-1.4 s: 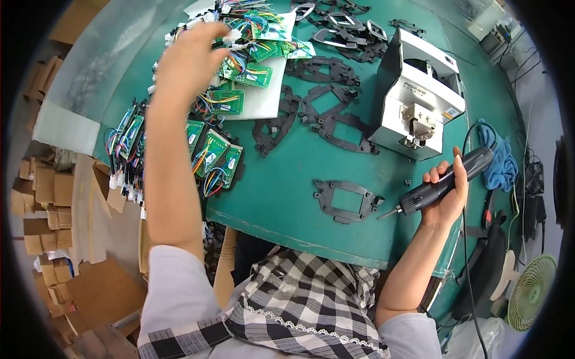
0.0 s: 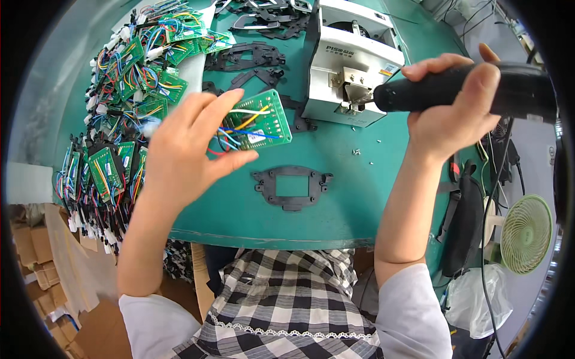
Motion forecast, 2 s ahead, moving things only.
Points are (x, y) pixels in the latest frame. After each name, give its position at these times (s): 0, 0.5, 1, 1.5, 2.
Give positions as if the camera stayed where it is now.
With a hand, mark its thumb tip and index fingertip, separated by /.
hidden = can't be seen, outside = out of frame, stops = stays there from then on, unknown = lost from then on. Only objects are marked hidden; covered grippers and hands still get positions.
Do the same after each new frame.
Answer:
black electric screwdriver: (463, 90) (428, 98) (408, 126) (395, 121) (398, 114)
green circuit board with colored wires: (256, 122) (277, 170) (293, 187) stops
left hand: (238, 153)/(234, 97) (263, 194)/(255, 157) (282, 206)/(280, 171) stops
right hand: (488, 67)/(473, 42) (451, 71)/(421, 44) (412, 117)/(398, 82) (373, 121)/(374, 83) (400, 105)/(387, 73)

